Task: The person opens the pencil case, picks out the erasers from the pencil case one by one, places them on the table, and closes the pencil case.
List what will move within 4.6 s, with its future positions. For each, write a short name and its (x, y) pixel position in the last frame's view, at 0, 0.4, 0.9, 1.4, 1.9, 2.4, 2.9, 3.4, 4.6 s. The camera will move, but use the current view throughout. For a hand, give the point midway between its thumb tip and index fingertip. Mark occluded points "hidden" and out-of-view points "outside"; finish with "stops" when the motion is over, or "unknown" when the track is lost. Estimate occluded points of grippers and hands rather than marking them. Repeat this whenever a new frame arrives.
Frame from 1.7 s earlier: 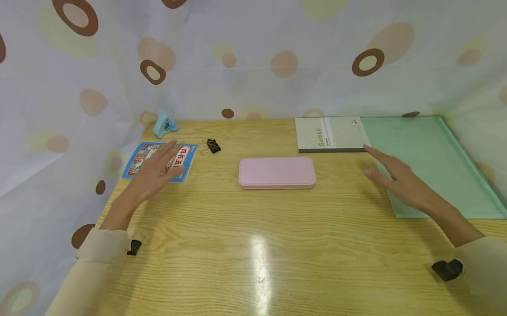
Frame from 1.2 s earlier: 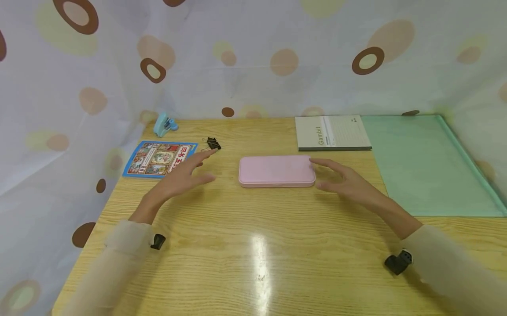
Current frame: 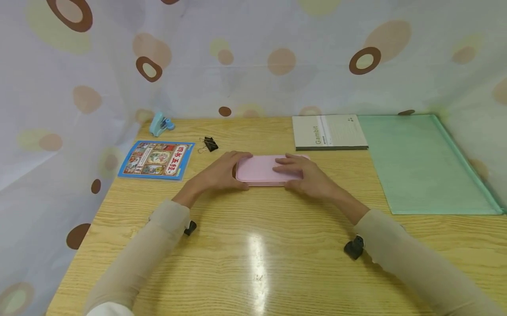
pink pencil case: (273, 170) (272, 168) (271, 165) (269, 164) (269, 164) (269, 165) (273, 165) (273, 159) (274, 157)
left hand: (257, 170) (257, 167) (257, 164) (256, 163) (255, 163) (254, 162) (255, 165) (251, 162) (249, 159)
right hand: (284, 175) (282, 174) (278, 170) (279, 168) (278, 167) (278, 166) (300, 151) (306, 130) (314, 166)

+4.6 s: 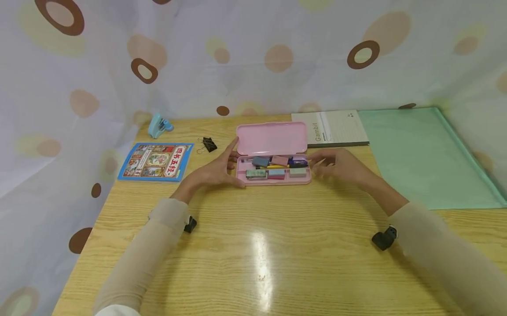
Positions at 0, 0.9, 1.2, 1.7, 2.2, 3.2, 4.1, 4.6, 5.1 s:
white eraser: (298, 171) (298, 172) (314, 159) (326, 155) (321, 156) hidden (320, 156) stops
right hand: (314, 164) (304, 172) (318, 160) (329, 156) (325, 156) (305, 176) (306, 175) (303, 175) (308, 168)

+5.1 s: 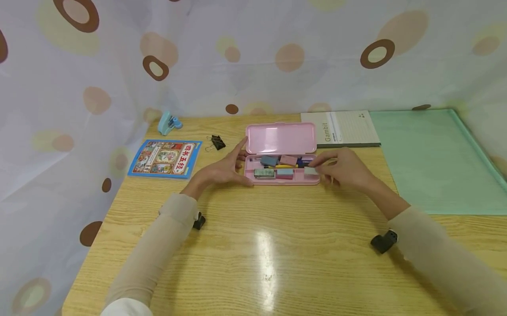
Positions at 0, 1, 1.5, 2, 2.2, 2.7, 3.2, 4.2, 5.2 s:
white eraser: (311, 171) (355, 157) stops
light blue eraser: (285, 172) (285, 172) (285, 172) (285, 172) (285, 172) (285, 172) (311, 162) (333, 164) (334, 165)
right hand: (317, 168) (358, 153) (340, 151) (302, 168) (294, 169) (292, 173) (317, 163) (339, 164) (299, 174)

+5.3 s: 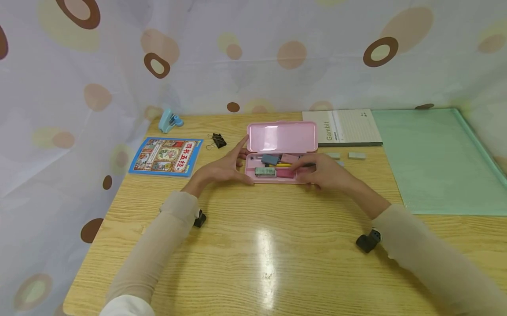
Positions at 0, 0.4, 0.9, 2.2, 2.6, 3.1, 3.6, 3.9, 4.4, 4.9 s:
pink eraser: (290, 159) (290, 159) (290, 159) (349, 158) (358, 164) stops
right hand: (297, 175) (296, 168) (298, 160) (351, 157) (359, 163) (360, 158) (333, 153) (313, 153) (287, 158) (279, 161)

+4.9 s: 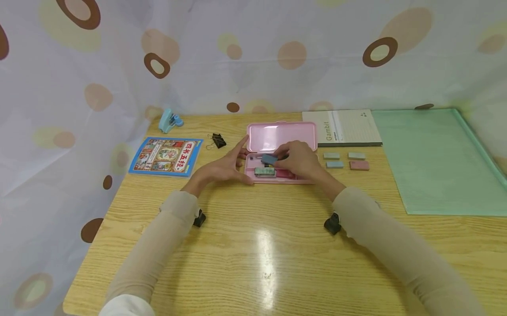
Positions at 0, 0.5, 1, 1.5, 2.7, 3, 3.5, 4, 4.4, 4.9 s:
dark blue eraser: (270, 159) (278, 158) (317, 154) (338, 171) (336, 175) stops
green patterned eraser: (265, 171) (265, 171) (265, 171) (265, 171) (265, 171) (265, 171) (265, 171) (281, 166) (308, 163) (352, 170)
right hand: (278, 161) (288, 160) (326, 157) (347, 172) (297, 167) (279, 167) (273, 172) (289, 168) (314, 164) (354, 170)

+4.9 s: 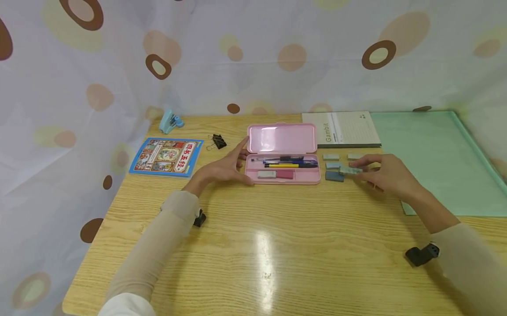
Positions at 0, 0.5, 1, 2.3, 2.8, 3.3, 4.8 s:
green patterned eraser: (351, 170) (360, 176) (363, 176) (363, 176) (363, 176) hidden hidden
red eraser: (284, 175) (284, 175) (284, 175) (284, 176) (284, 176) (312, 168) (336, 186)
right hand: (354, 171) (358, 169) (308, 171) (288, 175) (290, 173) (319, 166) (327, 169)

